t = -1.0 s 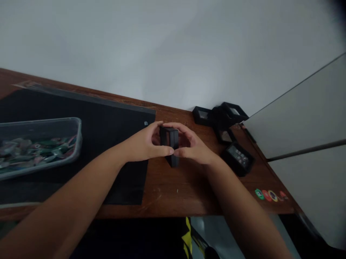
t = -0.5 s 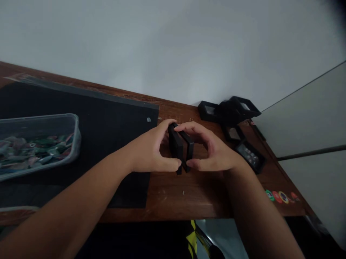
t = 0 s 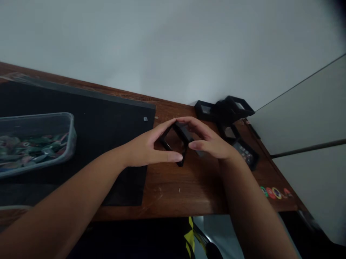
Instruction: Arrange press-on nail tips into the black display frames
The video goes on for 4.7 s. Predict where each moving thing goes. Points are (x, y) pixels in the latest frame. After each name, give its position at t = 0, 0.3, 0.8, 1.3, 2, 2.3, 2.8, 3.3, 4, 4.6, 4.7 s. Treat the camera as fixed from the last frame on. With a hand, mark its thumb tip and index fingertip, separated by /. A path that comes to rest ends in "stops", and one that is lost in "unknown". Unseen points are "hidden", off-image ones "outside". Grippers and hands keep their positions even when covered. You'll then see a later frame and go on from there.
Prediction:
black hinged display frame: (178, 142) (178, 142) (181, 142) (181, 142) (182, 132) (183, 130) (194, 132) (190, 137) (188, 139) stops
pale gray nail tip: (145, 119) (145, 119) (145, 119) (154, 119) (173, 121) (175, 127) (178, 133) (179, 139) (182, 141) (178, 141) (176, 141)
left hand: (180, 155)/(180, 119) (173, 144)/(176, 126) (151, 122)/(147, 114) (148, 118)/(146, 118) (171, 126)/(173, 119) (175, 131)/(178, 124) (176, 138)/(179, 130) (178, 144)/(181, 136) (184, 150)/(181, 140) (183, 150)/(175, 142) (180, 150)/(174, 142)
right hand: (187, 146)/(177, 121) (185, 141)/(175, 121) (186, 128)/(180, 125) (184, 130)/(181, 115) (186, 119)/(187, 110) (191, 115)/(193, 109) (211, 106)/(212, 101) (203, 115)/(205, 111) (204, 118)/(205, 113) (201, 118)/(202, 115) (199, 120)/(200, 116)

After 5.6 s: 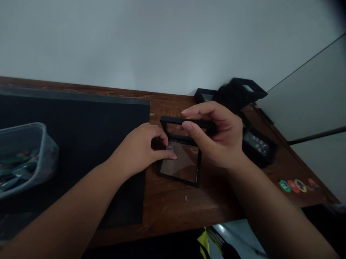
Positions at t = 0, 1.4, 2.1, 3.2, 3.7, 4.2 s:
black hinged display frame: (182, 147) (176, 146) (176, 143) (174, 139) stops
pale gray nail tip: (170, 149) (168, 154) hidden (166, 138) stops
left hand: (177, 155)/(165, 146) (168, 156)/(164, 157) (170, 151)/(176, 151) unknown
right hand: (183, 125)/(183, 117) (179, 122)/(179, 115) (179, 121)/(179, 118) (185, 116)/(182, 112) (184, 117)/(180, 108) (180, 123)/(177, 112)

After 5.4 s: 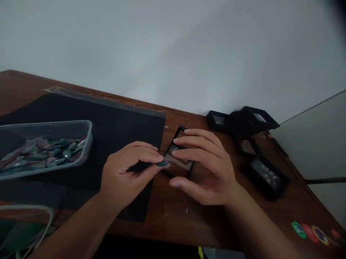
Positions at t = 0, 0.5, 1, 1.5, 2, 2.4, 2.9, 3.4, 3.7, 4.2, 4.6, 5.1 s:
dark blue iridescent nail tip: (163, 164) (163, 166) (163, 171) (167, 186) (169, 196) (167, 186) (170, 175) (168, 170) (167, 170) (165, 180) (166, 178) (172, 163)
left hand: (163, 163)/(162, 163) (162, 162)/(160, 165) (164, 167)/(164, 169) (170, 182)/(167, 186) (173, 192)/(171, 195) (170, 184)/(171, 184) (166, 183)/(176, 174) (167, 171)/(181, 164) (166, 174)/(173, 167) (165, 187)/(172, 177) (166, 177)/(169, 173) (158, 155)/(162, 154)
right hand: (169, 180)/(175, 157) (168, 177)/(169, 164) (170, 180)/(168, 174) (168, 200)/(166, 183) (169, 217)/(167, 194) (166, 203)/(165, 184) (168, 186)/(164, 172) (166, 179)/(165, 169) (166, 181)/(165, 160) (162, 194)/(169, 172) (166, 184)/(169, 171) (171, 173)/(172, 157)

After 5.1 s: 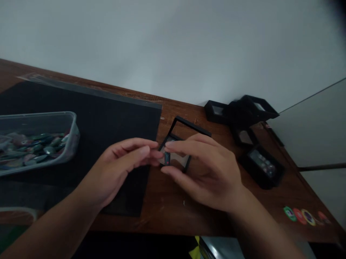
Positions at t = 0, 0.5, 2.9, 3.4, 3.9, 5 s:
dark blue iridescent nail tip: (167, 158) (180, 151) (176, 144) stops
left hand: (151, 148)/(156, 147) (164, 166)/(162, 158) unknown
right hand: (166, 168)/(167, 151) (179, 157)/(182, 151) (174, 153)/(175, 137) (175, 153)/(175, 141) (172, 156)/(173, 144) (164, 166)/(160, 151)

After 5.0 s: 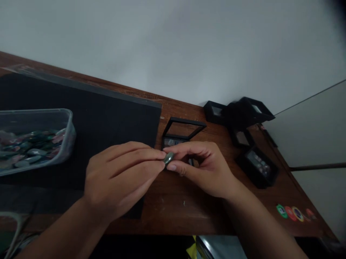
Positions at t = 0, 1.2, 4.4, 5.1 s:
glossy green nail tip: (169, 158) (189, 143) (179, 142) (179, 142)
left hand: (158, 161)/(164, 168) (162, 159)/(158, 139) unknown
right hand: (167, 168)/(163, 153) (183, 151)/(182, 140) (183, 146)/(181, 148) (167, 169)/(164, 154)

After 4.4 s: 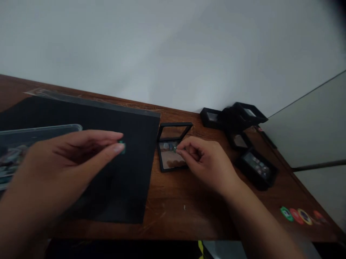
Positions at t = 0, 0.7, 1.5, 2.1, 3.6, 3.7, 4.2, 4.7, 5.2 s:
teal green nail tip: hidden (165, 165) (165, 163) (164, 164) (182, 146) stops
small dark nail tip: hidden hidden (163, 160) (161, 161) (155, 152) (155, 153) (156, 154) (157, 155) (159, 157)
right hand: (179, 151)/(178, 153) (165, 172)/(162, 159) (168, 170)/(165, 159) (165, 173)/(164, 162) (184, 151)/(184, 146) (183, 151)/(183, 146) (182, 152)/(182, 147) (179, 155)/(184, 153) (177, 152)/(179, 147)

